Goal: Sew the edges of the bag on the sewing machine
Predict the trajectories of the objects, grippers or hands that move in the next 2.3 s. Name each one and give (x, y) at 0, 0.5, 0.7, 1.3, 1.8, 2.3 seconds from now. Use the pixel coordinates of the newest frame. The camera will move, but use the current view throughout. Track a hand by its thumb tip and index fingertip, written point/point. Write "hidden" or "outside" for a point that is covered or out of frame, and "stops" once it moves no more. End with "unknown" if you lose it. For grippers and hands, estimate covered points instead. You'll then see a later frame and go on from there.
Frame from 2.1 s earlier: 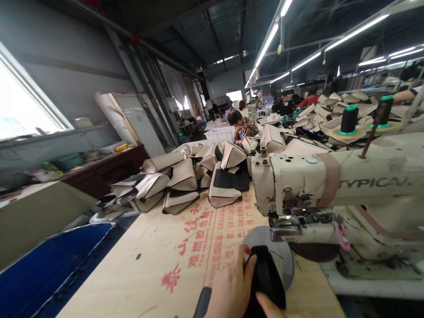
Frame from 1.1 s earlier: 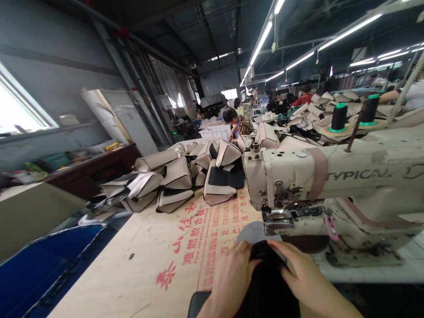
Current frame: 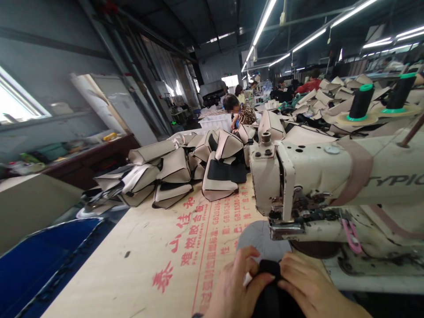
left hand: (266, 276)/(266, 267) (258, 278)/(271, 265) (260, 274)/(270, 275) (262, 274)/(265, 280) (260, 272)/(271, 267) (262, 267)/(271, 272)
right hand: (284, 284)/(280, 290) (280, 275)/(279, 284) (278, 274)/(275, 275) (283, 275)/(271, 266) (283, 273)/(272, 270) (279, 272)/(274, 272)

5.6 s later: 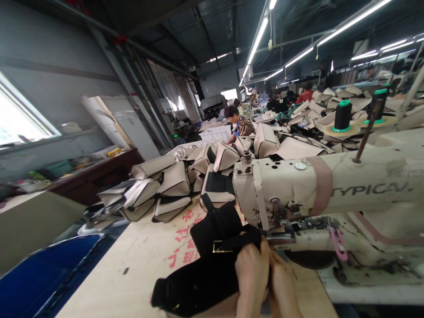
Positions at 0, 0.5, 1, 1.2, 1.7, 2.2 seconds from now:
black and beige bag with gold buckle: (211, 265) (215, 251) (216, 252) (215, 252) (215, 254) (215, 248)
left hand: (260, 239)/(254, 238) (255, 231)/(260, 237) stops

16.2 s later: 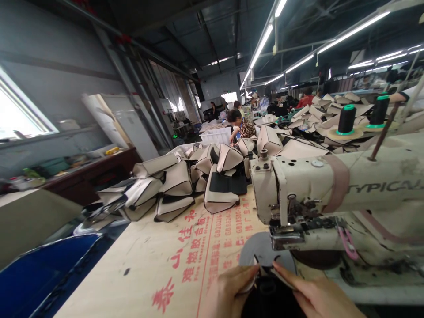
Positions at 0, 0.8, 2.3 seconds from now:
black and beige bag with gold buckle: (266, 293) (277, 299) (270, 289)
left hand: (257, 285)/(266, 271) (255, 291)/(268, 266) (266, 270)/(269, 274)

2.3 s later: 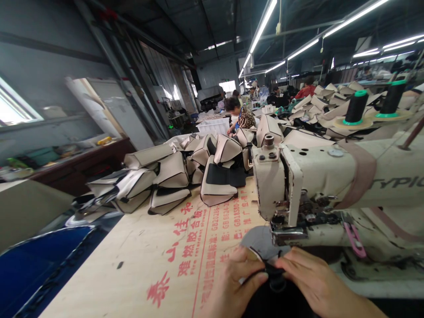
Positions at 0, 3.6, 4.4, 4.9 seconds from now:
black and beige bag with gold buckle: (272, 293) (258, 259) (258, 283) (253, 293)
right hand: (288, 273)/(274, 271) (274, 242)/(266, 252) (281, 269)/(271, 269) (268, 276)/(266, 285)

